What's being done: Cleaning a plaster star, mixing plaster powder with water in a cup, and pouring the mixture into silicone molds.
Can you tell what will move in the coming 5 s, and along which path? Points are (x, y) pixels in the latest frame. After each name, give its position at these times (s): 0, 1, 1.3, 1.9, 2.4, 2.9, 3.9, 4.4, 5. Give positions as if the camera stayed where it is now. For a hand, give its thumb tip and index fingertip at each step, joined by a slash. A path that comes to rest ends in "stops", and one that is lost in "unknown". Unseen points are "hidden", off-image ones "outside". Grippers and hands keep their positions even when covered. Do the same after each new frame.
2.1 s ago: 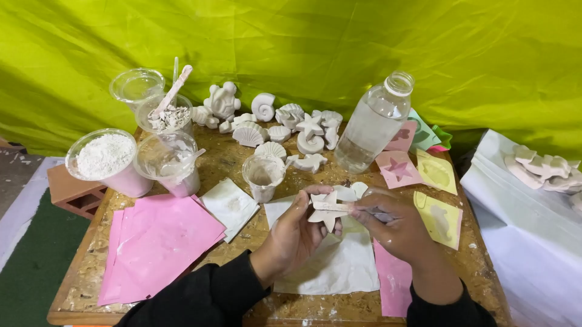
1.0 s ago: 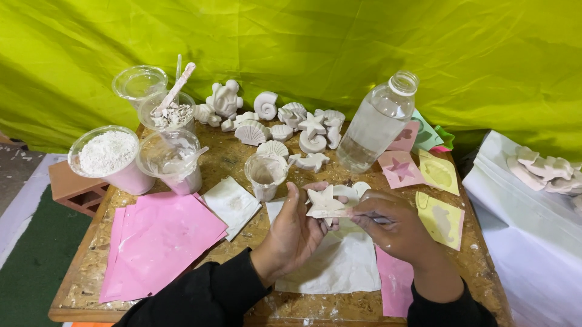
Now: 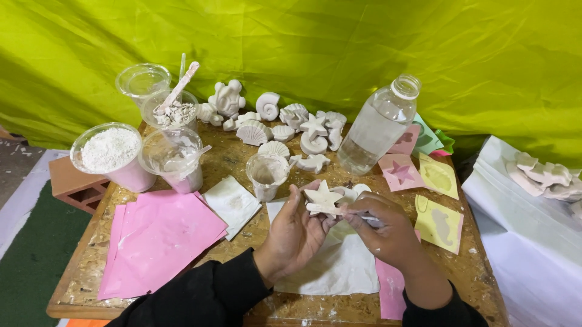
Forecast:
white plaster star: (324, 198) (327, 207) (328, 209) (329, 208) (329, 208) (323, 197) (323, 196) (344, 214) (337, 209)
wooden craft stick: (333, 210) (335, 205) (336, 206) (333, 215) (338, 221) (341, 211) (328, 228) hidden hidden
left hand: (292, 186)/(321, 184) (297, 183)/(328, 190) (298, 182)/(330, 192) (294, 181)/(331, 190) (304, 186)/(331, 193) (304, 186)/(319, 180) (304, 188)/(320, 178) (346, 233)/(350, 200) (348, 231)/(341, 188)
right hand: (347, 217)/(345, 212) (352, 213)/(351, 210) (353, 214)/(351, 207) (348, 222)/(346, 220) (359, 224)/(352, 221) (358, 219)/(351, 211) (345, 232)/(337, 227) (374, 205)/(358, 204) (349, 217)/(345, 195)

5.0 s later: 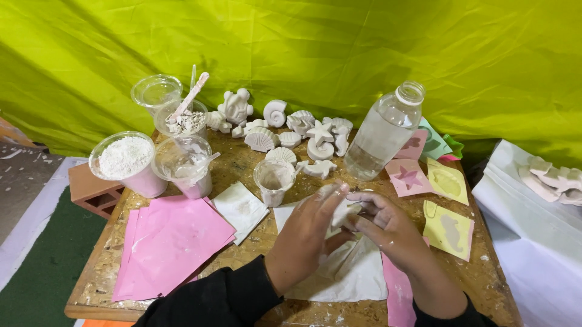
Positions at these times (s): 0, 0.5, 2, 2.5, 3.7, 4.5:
white plaster star: (342, 213) (350, 206) (306, 142) (306, 144) stops
yellow seahorse mold: (448, 231) (448, 231) (448, 231) (448, 231) (448, 231) (412, 229)
left hand: (353, 234)/(344, 191) (348, 227)/(332, 185) (350, 268)/(343, 238) (351, 273)/(346, 234) (365, 289)/(383, 267) (358, 233)/(366, 218)
right hand: (354, 221)/(350, 199) (357, 214)/(357, 193) (300, 145)/(308, 134) (310, 149)/(315, 143) (473, 243)/(465, 247) (436, 248)/(418, 236)

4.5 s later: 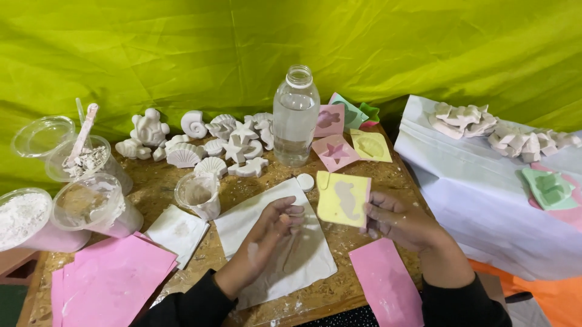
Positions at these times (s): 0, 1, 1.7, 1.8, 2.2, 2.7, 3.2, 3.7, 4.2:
yellow seahorse mold: (343, 199) (285, 218) (282, 215) (283, 215) (287, 219) (275, 234) (273, 238) (284, 227) (349, 195)
small pink sheet: (387, 282) (374, 268) (362, 253) (373, 240) (373, 210) (284, 214) (289, 217) (298, 218) (351, 214)
left hand: (282, 219)/(295, 202) (255, 201)/(289, 197) (248, 200)/(277, 198) (249, 200)/(279, 193) (255, 201)/(285, 197) (254, 199)/(287, 196) (248, 197)/(293, 198) (250, 201)/(297, 200) (260, 205)/(300, 198)
right hand: (367, 210)/(352, 203) (360, 307)/(372, 258) (373, 295)/(363, 256) (398, 264)/(381, 245) (391, 225)/(391, 220) (304, 251)/(283, 221) (308, 256)/(275, 231) (315, 249)/(295, 223) (361, 209)/(347, 199)

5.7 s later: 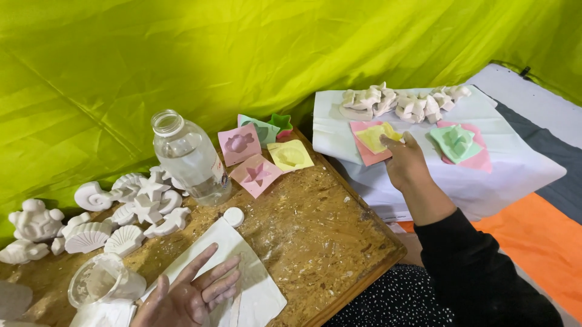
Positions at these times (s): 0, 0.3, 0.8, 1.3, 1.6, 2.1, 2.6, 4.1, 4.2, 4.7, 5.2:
pink turtle mold: (239, 144) (239, 144) (239, 144) (239, 144) (239, 144) (233, 147) (233, 129) (187, 297) stops
mint green mold: (260, 130) (260, 130) (260, 130) (260, 130) (254, 131) (248, 130) (265, 113) (306, 215) stops
small plastic mixing cup with spoon: (105, 282) (105, 282) (105, 282) (105, 282) (105, 282) (105, 282) (105, 282) (105, 282) (105, 282) outside outside
left hand: (164, 273)/(217, 247) (160, 276)/(214, 248) (203, 295)/(214, 265) (211, 308)/(220, 296) (212, 310)/(222, 299) (210, 306)/(217, 295) (213, 311)/(219, 296) outside outside outside outside
right hand: (383, 137)/(405, 135) (395, 157)/(412, 142) (321, 170)/(328, 149) (260, 136)/(257, 130) (261, 144)/(258, 121) (239, 145)/(254, 123) (250, 115)/(265, 118) outside/(108, 249) outside/(103, 248) outside outside/(138, 300)

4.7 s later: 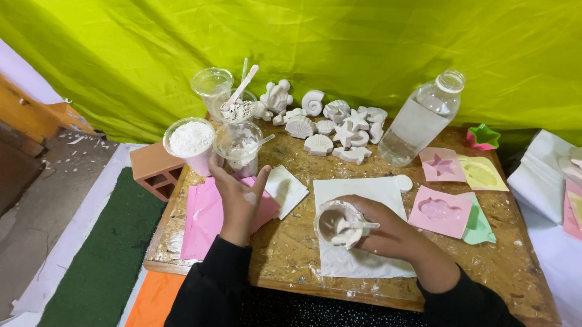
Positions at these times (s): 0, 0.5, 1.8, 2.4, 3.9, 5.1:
clear cup with a little plaster powder: (239, 148) (238, 146) (273, 154) (329, 160) stops
clear plastic spoon: (259, 144) (259, 145) (305, 166) (354, 160) (349, 165) (360, 159)
left hand: (278, 163)/(216, 143) (258, 156)/(226, 134) (295, 171)/(251, 130) (337, 178)/(314, 136) (346, 184)/(333, 138) (341, 183)/(324, 135)
right hand: (344, 240)/(329, 206) (350, 268)/(346, 188) (404, 201)/(417, 175) (369, 172)/(375, 152) (357, 166)/(365, 157) (387, 146)/(396, 141)

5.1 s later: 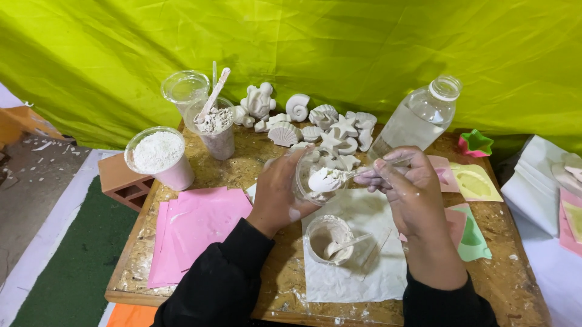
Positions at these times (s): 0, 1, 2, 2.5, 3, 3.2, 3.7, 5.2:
clear cup with a little plaster powder: (319, 177) (309, 167) (321, 182) (319, 180) (320, 174) (322, 171) (310, 162) (329, 185)
clear plastic spoon: (350, 174) (353, 230) (332, 186) (331, 187) (342, 174) (347, 168) (358, 194) (370, 174)
left hand: (330, 200)/(310, 148) (323, 190)/(298, 138) (317, 204)/(326, 163) (315, 196)/(325, 158) (316, 196)/(316, 151) (317, 194)/(308, 150) (314, 185)/(292, 140) (323, 205)/(318, 159)
right hand: (380, 161)/(389, 155) (387, 220)/(379, 227) (342, 191)/(341, 189) (349, 187)/(350, 187) (369, 168)/(371, 165) (384, 161)/(388, 158) (390, 173)/(396, 168) (408, 184)/(414, 181)

